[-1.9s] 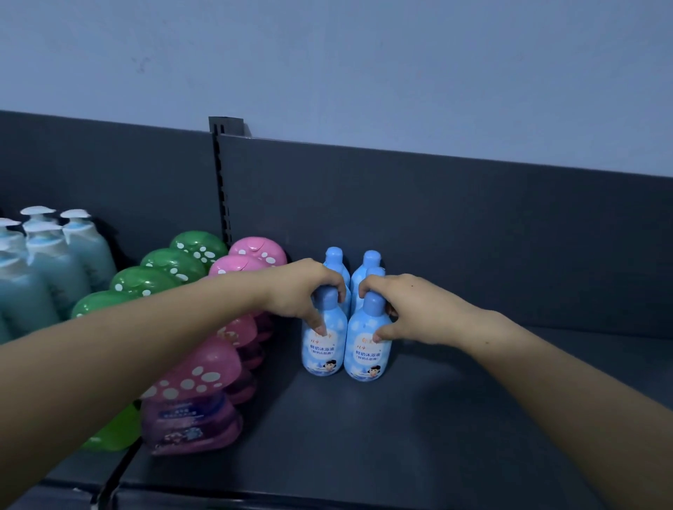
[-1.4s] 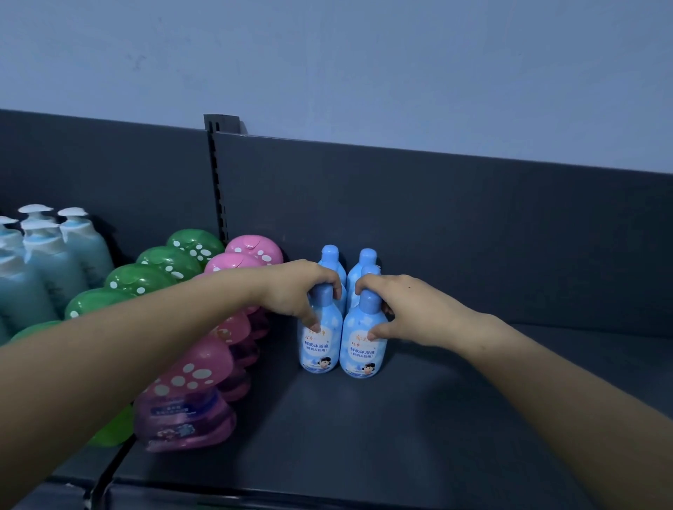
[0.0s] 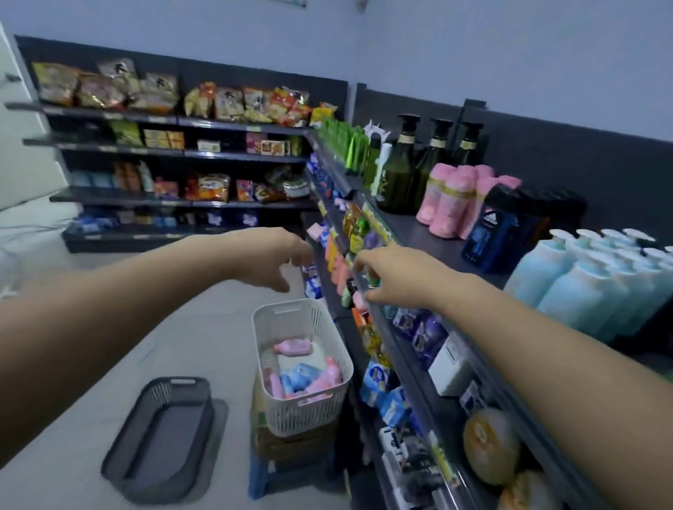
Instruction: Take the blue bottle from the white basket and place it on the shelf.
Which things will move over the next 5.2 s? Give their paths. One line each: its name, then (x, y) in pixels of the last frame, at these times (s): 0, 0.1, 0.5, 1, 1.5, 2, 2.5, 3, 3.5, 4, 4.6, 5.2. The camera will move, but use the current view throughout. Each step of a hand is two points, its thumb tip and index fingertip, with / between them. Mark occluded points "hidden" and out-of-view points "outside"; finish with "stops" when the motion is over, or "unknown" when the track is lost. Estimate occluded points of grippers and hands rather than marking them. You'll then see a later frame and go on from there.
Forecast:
blue bottle: (298, 380) (298, 380) (298, 380) (298, 380) (286, 371) (285, 377) (292, 357) (284, 340) (278, 271) (290, 186) (421, 192) hidden
blue bottle: (310, 372) (310, 372) (310, 372) (310, 372) (301, 369) (302, 374) (301, 351) (296, 340) (303, 272) (319, 198) (477, 236) hidden
left hand: (291, 288)/(311, 264) (271, 296)/(288, 273) (265, 306)/(277, 292) (286, 329)/(293, 323) (299, 377)/(306, 371) (299, 376)/(305, 370) (290, 350)/(290, 349) (286, 332)/(280, 327) (284, 265)/(279, 254) (305, 170)/(302, 166) (465, 167)/(463, 159) unknown
right hand: (361, 288)/(355, 265) (340, 293)/(332, 273) (313, 306)/(308, 295) (312, 327)/(308, 325) (309, 366)/(306, 362) (309, 371)/(309, 363) (300, 347)/(307, 345) (295, 334)/(300, 332) (297, 261)/(304, 258) (318, 177)/(332, 183) (488, 180)/(516, 202) unknown

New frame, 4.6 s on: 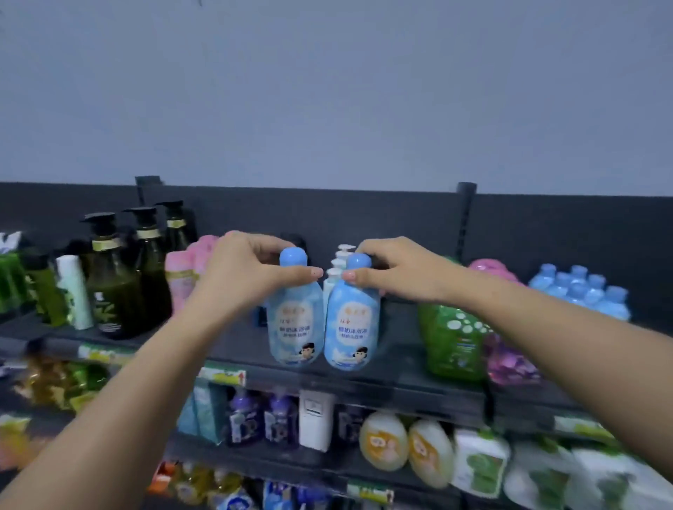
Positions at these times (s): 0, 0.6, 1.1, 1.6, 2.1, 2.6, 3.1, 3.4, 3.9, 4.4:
blue bottle: (294, 313) (662, 336) (631, 327) (602, 329) (601, 335) (602, 335) (601, 335) (601, 335) hidden hidden
blue bottle: (352, 318) outside outside (642, 338) (643, 339) (641, 339) (640, 343) (640, 343) hidden hidden
left hand: (324, 273)/(309, 265) outside (666, 309)/(631, 295) (625, 314)/(588, 299) (618, 319)/(582, 306) (612, 317)/(594, 305) (596, 297)/(581, 281) (515, 284)/(510, 269) (282, 453)/(263, 430) outside
right hand: (340, 273)/(356, 277) outside outside (634, 311)/(651, 315) (633, 318)/(661, 317) (630, 319)/(656, 316) (618, 294)/(614, 286) (533, 278)/(522, 264) (325, 406)/(301, 384) outside

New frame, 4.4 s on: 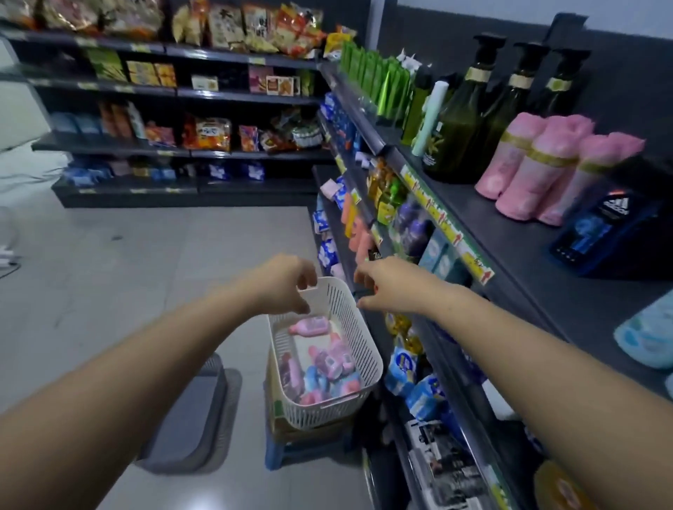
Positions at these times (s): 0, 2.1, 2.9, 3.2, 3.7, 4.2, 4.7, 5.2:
blue bottle: hidden (301, 390) (298, 348) (311, 340) (329, 213) (329, 128) (492, 159) hidden
blue bottle: hidden hidden (319, 391) (338, 349) (356, 236) (374, 151) (588, 218) hidden
left hand: (311, 306)/(316, 279) (309, 369)/(307, 365) (303, 360)/(303, 361) (305, 329)/(309, 330) (340, 207)/(333, 204) (358, 73)/(346, 102) (642, 61)/(559, 111) unknown
right hand: (354, 300)/(353, 278) (305, 382)/(305, 381) (304, 375)/(303, 370) (328, 350)/(334, 351) (350, 242)/(351, 226) (360, 156)/(374, 129) (553, 222)/(609, 176) unknown

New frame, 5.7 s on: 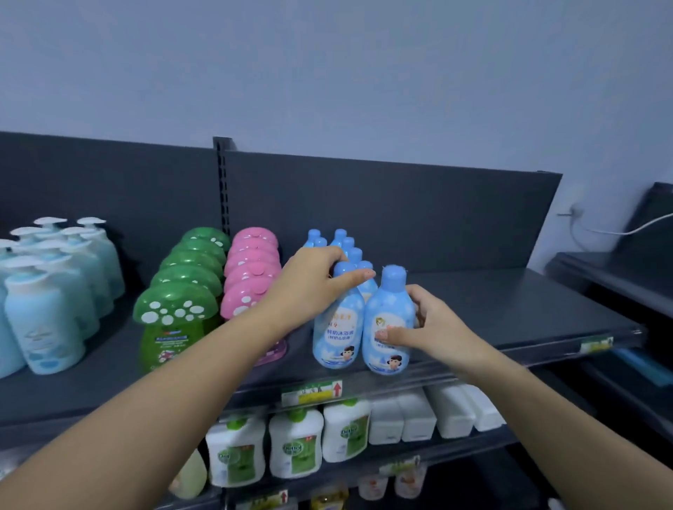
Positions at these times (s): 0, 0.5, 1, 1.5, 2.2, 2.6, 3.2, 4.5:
blue bottle: (388, 325) (370, 323) (370, 319) (374, 318) hidden hidden hidden hidden
left hand: (370, 267)/(338, 278) (360, 282)/(334, 290) (350, 320)/(335, 296) (347, 304)/(328, 262) outside unknown
right hand: (379, 337)/(384, 303) (364, 334)/(364, 302) (369, 330)/(364, 295) (361, 299)/(360, 266) (10, 467)/outside outside outside outside

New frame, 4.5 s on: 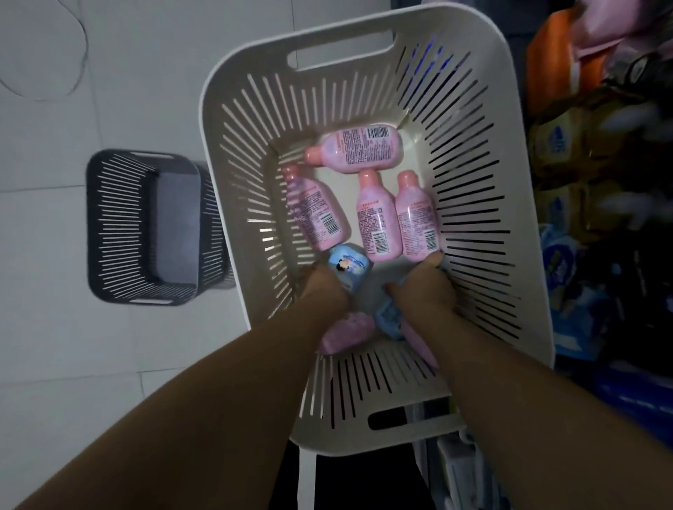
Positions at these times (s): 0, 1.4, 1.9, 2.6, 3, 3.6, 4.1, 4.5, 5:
blue bottle: (346, 269) (369, 257) (457, 179) hidden hidden hidden hidden hidden hidden
blue bottle: (394, 313) (387, 287) (499, 238) hidden hidden hidden hidden hidden hidden
left hand: (342, 294)/(326, 278) (377, 255)/(365, 236) (473, 229)/(464, 170) unknown
right hand: (386, 282)/(430, 259) (367, 277)/(387, 263) (488, 276)/(527, 175) unknown

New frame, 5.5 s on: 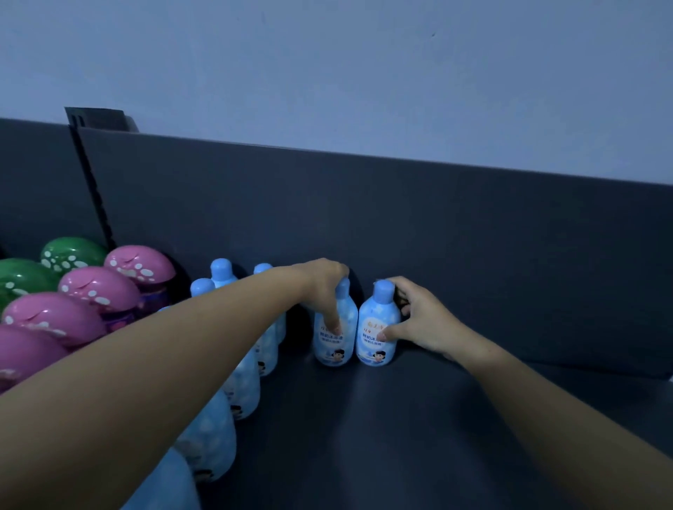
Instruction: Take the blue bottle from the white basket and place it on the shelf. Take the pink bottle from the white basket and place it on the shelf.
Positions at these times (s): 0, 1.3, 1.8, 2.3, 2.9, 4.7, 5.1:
left hand: (341, 332)/(341, 292) (318, 314)/(325, 272) (74, 298)/(105, 247) unknown
right hand: (379, 336)/(373, 289) (367, 317)/(368, 267) (161, 276)/(149, 229) outside unknown

